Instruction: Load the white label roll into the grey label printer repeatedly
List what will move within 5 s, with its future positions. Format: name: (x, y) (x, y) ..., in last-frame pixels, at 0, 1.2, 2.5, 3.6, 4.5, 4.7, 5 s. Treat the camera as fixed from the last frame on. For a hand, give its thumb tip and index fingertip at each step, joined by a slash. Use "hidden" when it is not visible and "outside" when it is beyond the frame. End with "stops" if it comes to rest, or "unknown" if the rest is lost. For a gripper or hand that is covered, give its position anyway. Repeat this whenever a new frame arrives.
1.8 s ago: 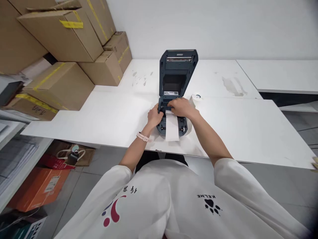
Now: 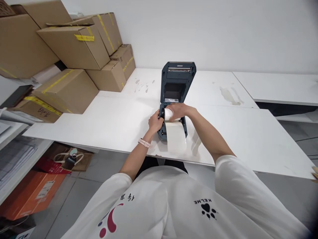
grey label printer: (173, 110) (172, 111) (174, 119) (173, 119) (173, 112) stops
left hand: (160, 119)/(162, 110) (166, 123)/(160, 115) (168, 124)/(164, 119) (158, 133)/(158, 138) (161, 117)/(160, 112) stops
right hand: (170, 121)/(166, 112) (165, 144)/(164, 129) (180, 127)/(185, 118) (174, 122)/(186, 106) (182, 95)/(189, 80) (171, 112)/(168, 103) (169, 122)/(163, 108)

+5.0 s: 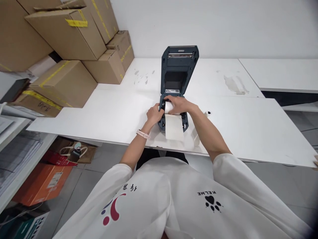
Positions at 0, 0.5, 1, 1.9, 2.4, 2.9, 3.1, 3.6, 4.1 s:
grey label printer: (174, 102) (173, 103) (173, 103) (173, 102) (173, 102) (173, 101) (173, 102) (175, 109) (174, 109)
large white label roll: (172, 108) (209, 93) (200, 98) stops
small white label roll: (208, 114) (208, 114) (208, 114) (171, 110) stops
left hand: (160, 111)/(161, 105) (160, 111)/(161, 105) (160, 111)/(161, 105) (162, 110)/(162, 105) (167, 109)/(163, 104) (168, 111)/(163, 105) (171, 124)/(159, 112) (159, 113)/(162, 112) (170, 118)/(166, 112)
right hand: (169, 114)/(164, 99) (204, 102)/(209, 78) (208, 111)/(209, 99) (171, 114)/(167, 111) (167, 139)/(167, 122) (180, 124)/(178, 107) (203, 69)/(203, 57) (185, 108)/(185, 95) (179, 117)/(189, 108)

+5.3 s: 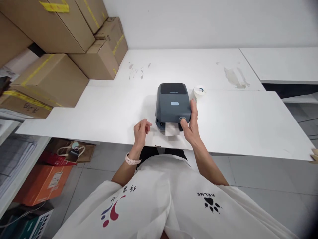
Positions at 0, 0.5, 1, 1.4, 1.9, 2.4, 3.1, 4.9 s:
grey label printer: (173, 106) (171, 100) (171, 100) (171, 99) (171, 99) (172, 97) (171, 98) (172, 108)
large white label roll: (199, 94) (199, 94) (199, 94) (199, 94) (199, 92) (171, 100) (170, 104) hidden
small white label roll: (170, 108) (170, 108) (167, 108) (206, 105) (203, 107) stops
left hand: (147, 119)/(152, 126) (163, 109)/(158, 97) (158, 109)/(155, 96) stops
right hand: (182, 118)/(192, 99) (179, 57)/(188, 30) (170, 111)/(165, 108) (202, 111)/(204, 105) (195, 95)/(197, 86) (169, 108)/(165, 97) (167, 128)/(163, 118) (180, 117)/(186, 105)

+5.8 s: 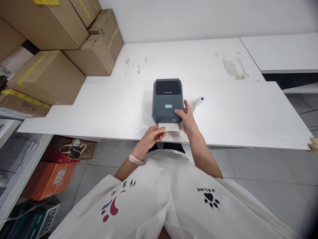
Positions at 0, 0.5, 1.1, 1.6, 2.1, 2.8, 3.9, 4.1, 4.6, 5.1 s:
grey label printer: (168, 102) (168, 103) (167, 105) (167, 95) (167, 87) (167, 92) stops
large white label roll: hidden hidden hidden (166, 101) (166, 98) (197, 74) (193, 83) stops
small white label roll: (201, 100) (201, 100) (201, 100) (201, 100) (201, 100) (201, 100) (166, 102) stops
left hand: (167, 129)/(164, 135) (161, 127)/(157, 135) (154, 117)/(151, 108) (154, 87)/(150, 79) (156, 104)/(154, 96) (155, 103)/(155, 96) (156, 103)/(155, 95) (157, 103)/(154, 95) (162, 101)/(158, 96) (159, 103)/(158, 96)

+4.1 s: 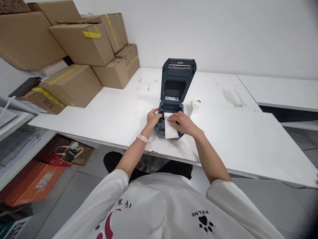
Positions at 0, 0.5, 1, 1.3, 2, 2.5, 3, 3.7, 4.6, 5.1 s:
grey label printer: (172, 108) (171, 108) (171, 108) (171, 107) (171, 106) (171, 107) (171, 106) (171, 105) (172, 112) (171, 114)
left hand: (161, 116)/(160, 109) (166, 115)/(163, 110) (163, 116)/(163, 111) (164, 116)/(163, 110) (164, 115)/(161, 109) (164, 115)/(162, 109) (164, 115)/(161, 109) (166, 113)/(162, 109) (147, 103)/(152, 106) (168, 116)/(165, 109)
right hand: (170, 122)/(166, 121) (167, 129)/(166, 124) (167, 134)/(164, 125) (165, 135)/(166, 125) (165, 133)/(165, 125) (165, 134)/(166, 125) (165, 133)/(166, 125) (165, 135)/(166, 125) (196, 97)/(181, 93) (176, 122)/(185, 107)

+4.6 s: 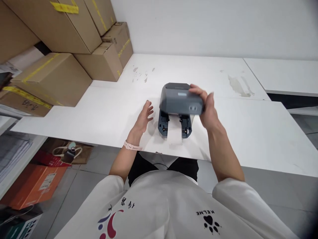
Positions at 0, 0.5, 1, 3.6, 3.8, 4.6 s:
grey label printer: (178, 110) (177, 113) (176, 112) (175, 102) stops
large white label roll: (202, 97) (202, 97) (202, 97) (202, 97) (201, 96) (174, 109)
left hand: (148, 101)/(153, 102) (173, 115)/(169, 106) (172, 138)/(167, 149) (164, 112)/(160, 97) stops
right hand: (210, 92)/(188, 86) (184, 122)/(192, 103) (184, 122)/(196, 105) (213, 107)/(215, 95) (197, 101)/(201, 89) (170, 116)/(166, 105)

